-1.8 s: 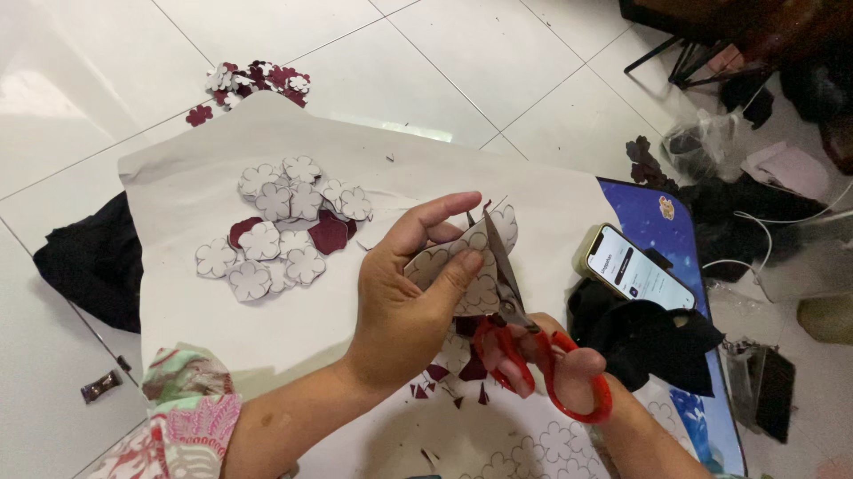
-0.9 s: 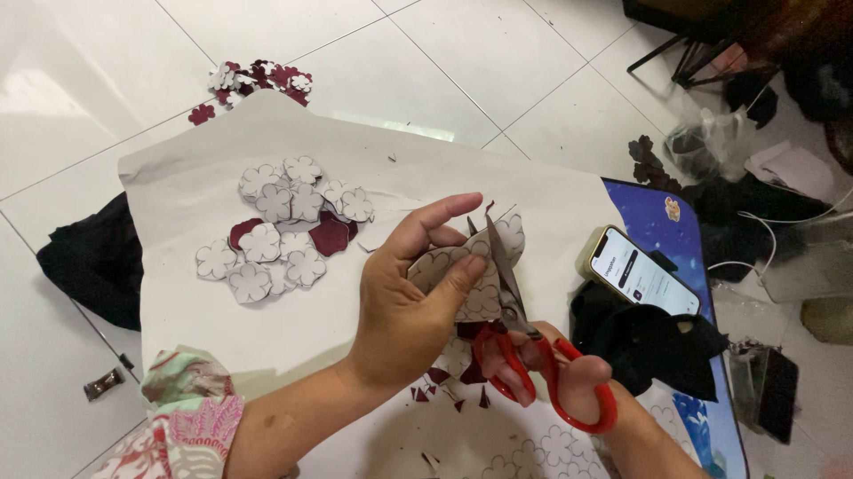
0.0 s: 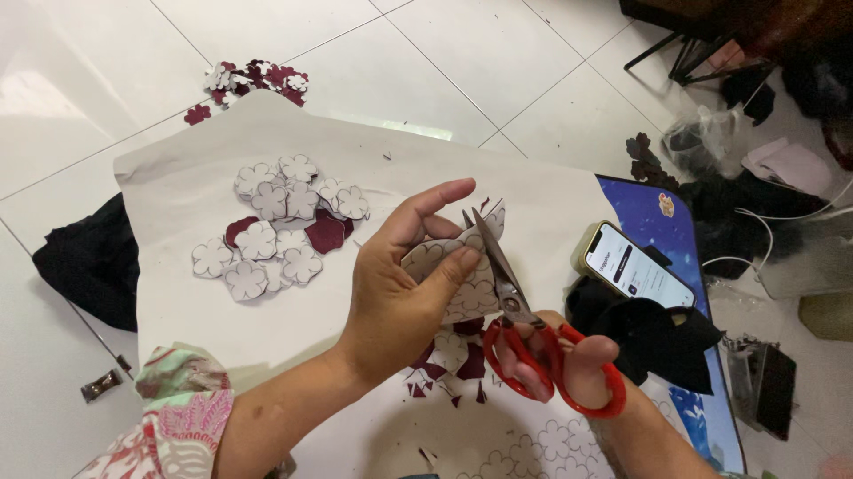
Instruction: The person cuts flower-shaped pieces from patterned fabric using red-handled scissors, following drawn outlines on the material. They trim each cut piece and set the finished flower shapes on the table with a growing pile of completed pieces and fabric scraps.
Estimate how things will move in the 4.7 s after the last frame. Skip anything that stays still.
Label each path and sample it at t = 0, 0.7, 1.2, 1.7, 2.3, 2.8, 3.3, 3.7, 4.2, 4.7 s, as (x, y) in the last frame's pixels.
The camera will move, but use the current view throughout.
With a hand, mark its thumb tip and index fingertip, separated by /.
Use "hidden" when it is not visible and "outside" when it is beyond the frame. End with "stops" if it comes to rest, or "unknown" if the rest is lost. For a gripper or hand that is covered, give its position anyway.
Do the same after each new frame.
red-handled scissors: (525, 319) (566, 280) (591, 261) (666, 239) (677, 228) (682, 228) (695, 234) (626, 245) (569, 257) (592, 257)
wide flower-patterned fabric piece: (456, 277) (465, 291) (483, 266) (526, 272) (540, 245) (549, 260) (573, 283) (513, 289) (468, 313) (468, 313)
narrow maroon-backed patterned fabric strip: hidden (466, 349) (466, 349) (466, 349) (466, 349) (466, 349) (466, 349) (459, 338) (446, 217) (496, 255)
left hand: (474, 258)/(471, 188) (462, 233)/(476, 202) (449, 226)/(441, 206) (455, 248)/(445, 231) (419, 251)/(415, 209) (396, 271)/(399, 255) (459, 316)/(463, 243) (430, 281)/(465, 229) (408, 219)/(395, 210) (443, 247)/(437, 236)
right hand: (619, 342)/(518, 371) (513, 325)/(515, 287) (549, 298)/(550, 284) (602, 260)/(601, 253) (613, 246)/(609, 241) (624, 249)/(611, 241) (640, 269)/(627, 273) (580, 274)/(574, 259) (537, 267)/(540, 262) (545, 303)/(536, 291)

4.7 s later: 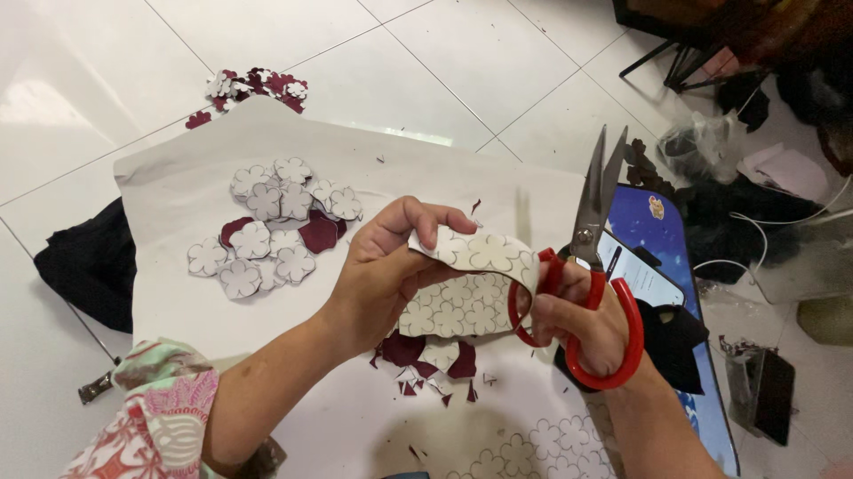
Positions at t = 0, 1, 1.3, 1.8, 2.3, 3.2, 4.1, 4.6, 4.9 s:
red-handled scissors: (585, 259) (633, 254) (605, 279) (578, 270) (629, 253) (538, 317) (525, 321) stops
narrow maroon-backed patterned fabric strip: (480, 251) (507, 284) (501, 310) (473, 279) (496, 280) (425, 218) (425, 237) stops
left hand: (436, 248)/(429, 237) (454, 319)/(466, 300) (480, 331)/(480, 330) (479, 261)/(455, 258) (461, 267)/(476, 268) (462, 235)/(467, 192) (481, 259)/(467, 199) stops
right hand: (539, 305)/(530, 294) (565, 280)/(566, 270) (546, 310)/(545, 289) (528, 312)/(528, 297) (570, 279)/(576, 263) (560, 357)/(507, 330) (590, 364)/(484, 338) (591, 348)/(486, 338) (522, 325)/(498, 346)

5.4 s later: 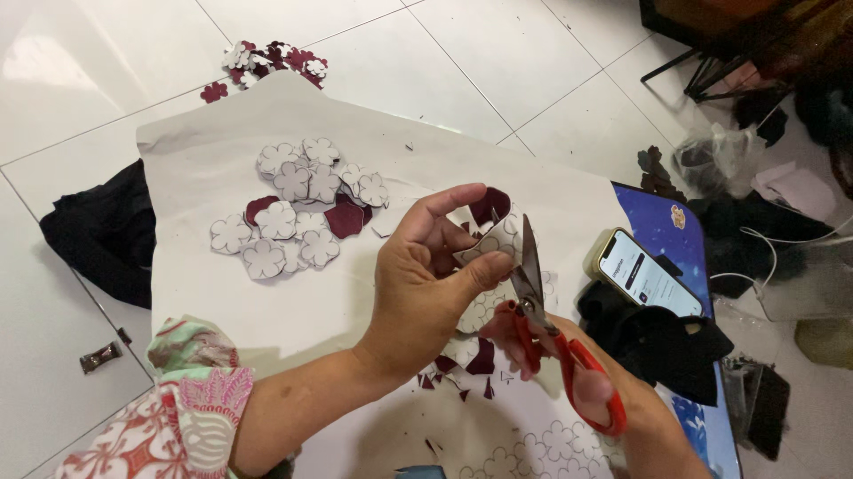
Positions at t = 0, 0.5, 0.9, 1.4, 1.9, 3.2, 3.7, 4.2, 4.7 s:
red-handled scissors: (538, 321) (538, 321) (541, 324) (554, 321) (564, 317) (581, 291) (582, 269) (574, 274) (602, 274)
narrow maroon-backed patterned fabric strip: (496, 237) (495, 237) (495, 237) (493, 237) (486, 236) (461, 247) (489, 215) (502, 258) (505, 284)
left hand: (505, 260)/(484, 193) (504, 260)/(484, 193) (504, 263)/(484, 192) (504, 261)/(484, 181) (498, 264)/(489, 177) (432, 266)/(412, 255) (465, 221)/(475, 231) (507, 307)/(515, 293) (507, 288)/(491, 278)
right hand: (528, 309)/(498, 340) (606, 367)/(495, 338) (527, 320)/(523, 352) (547, 315)/(548, 355) (567, 328)/(555, 348) (683, 331)/(581, 358) (557, 302)/(534, 305) (535, 319)/(525, 316) (558, 302)/(550, 305)

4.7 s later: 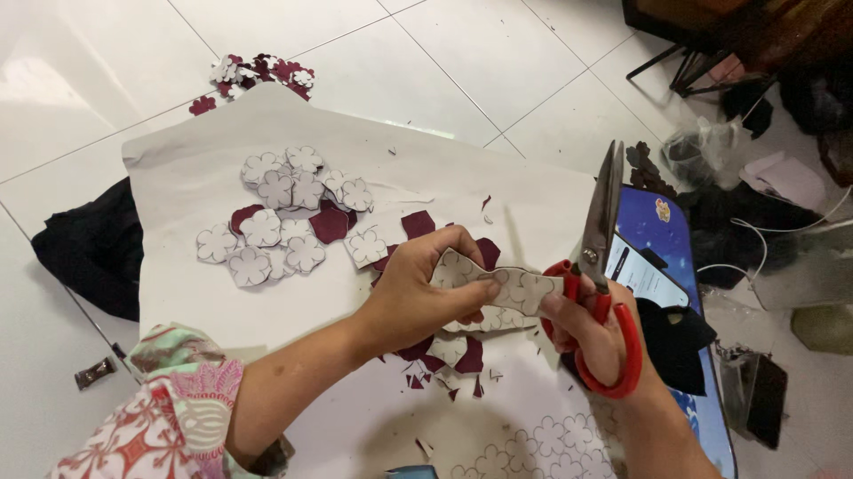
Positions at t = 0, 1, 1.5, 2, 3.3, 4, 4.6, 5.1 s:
red-handled scissors: (592, 269) (535, 315) (530, 311) (527, 312) (529, 312) (545, 288) (565, 273) (532, 312)
narrow maroon-backed patterned fabric strip: (496, 283) (469, 223) (472, 226) (470, 228) (470, 236) (466, 243) (475, 225) (464, 200)
left hand: (496, 287)/(481, 278) (471, 234)/(466, 212) (478, 243)/(474, 215) (479, 245)/(471, 215) (485, 249)/(476, 220) (470, 247)/(484, 225) (471, 238)/(477, 217) (458, 219)/(456, 189)
right hand: (549, 298)/(542, 302) (589, 362)/(503, 336) (594, 354)/(497, 341) (597, 359)/(500, 345) (613, 358)/(510, 354) (595, 337)/(506, 317) (549, 322)/(516, 294) (570, 362)/(500, 324)

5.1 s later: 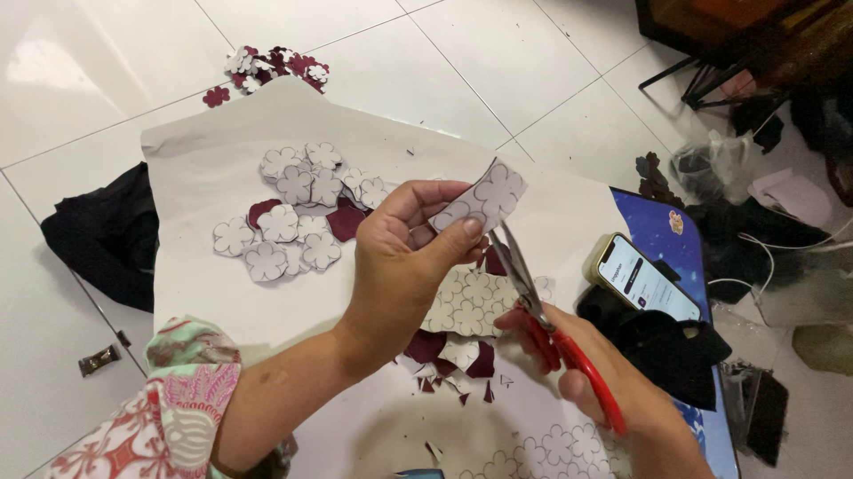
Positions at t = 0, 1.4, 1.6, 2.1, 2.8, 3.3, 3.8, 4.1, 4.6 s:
narrow maroon-backed patterned fabric strip: (480, 204) (500, 239) (499, 239) (488, 236) (481, 246) stops
left hand: (474, 222)/(472, 192) (501, 261)/(471, 181) (500, 261)/(469, 181) (493, 257)/(465, 178) (487, 253)/(485, 230) (493, 257)/(470, 207) (496, 256)/(471, 206) (500, 260)/(474, 207) (497, 256)/(471, 201)
right hand: (581, 372)/(506, 329) (565, 334)/(500, 347) (559, 333)/(511, 356) (617, 373)/(528, 364) (582, 374)/(503, 327) (586, 378)/(489, 343) (552, 336)/(496, 352) (618, 379)/(485, 348) (584, 352)/(510, 360)

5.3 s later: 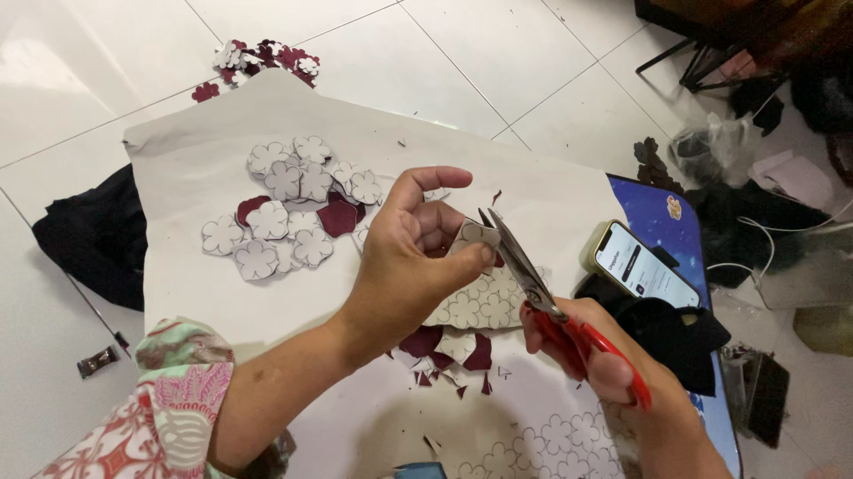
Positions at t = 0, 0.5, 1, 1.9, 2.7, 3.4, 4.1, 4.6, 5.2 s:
narrow maroon-backed patterned fabric strip: (477, 238) (472, 237) (479, 233) (486, 244) (490, 252) (483, 241) (486, 258) (482, 261) (481, 264)
left hand: (489, 249)/(467, 183) (479, 246)/(466, 193) (490, 253)/(494, 245) (500, 249)/(487, 269) (505, 262)/(490, 276) (495, 258)/(497, 245) (496, 264)/(488, 276) (496, 267)/(486, 280) (499, 268)/(479, 285)
right hand: (590, 344)/(533, 332) (625, 345)/(561, 349) (596, 356)/(517, 307) (601, 362)/(506, 327) (530, 308)/(513, 343) (602, 356)/(509, 310) (591, 344)/(515, 338) (522, 315)/(525, 346) (525, 311)/(529, 347)

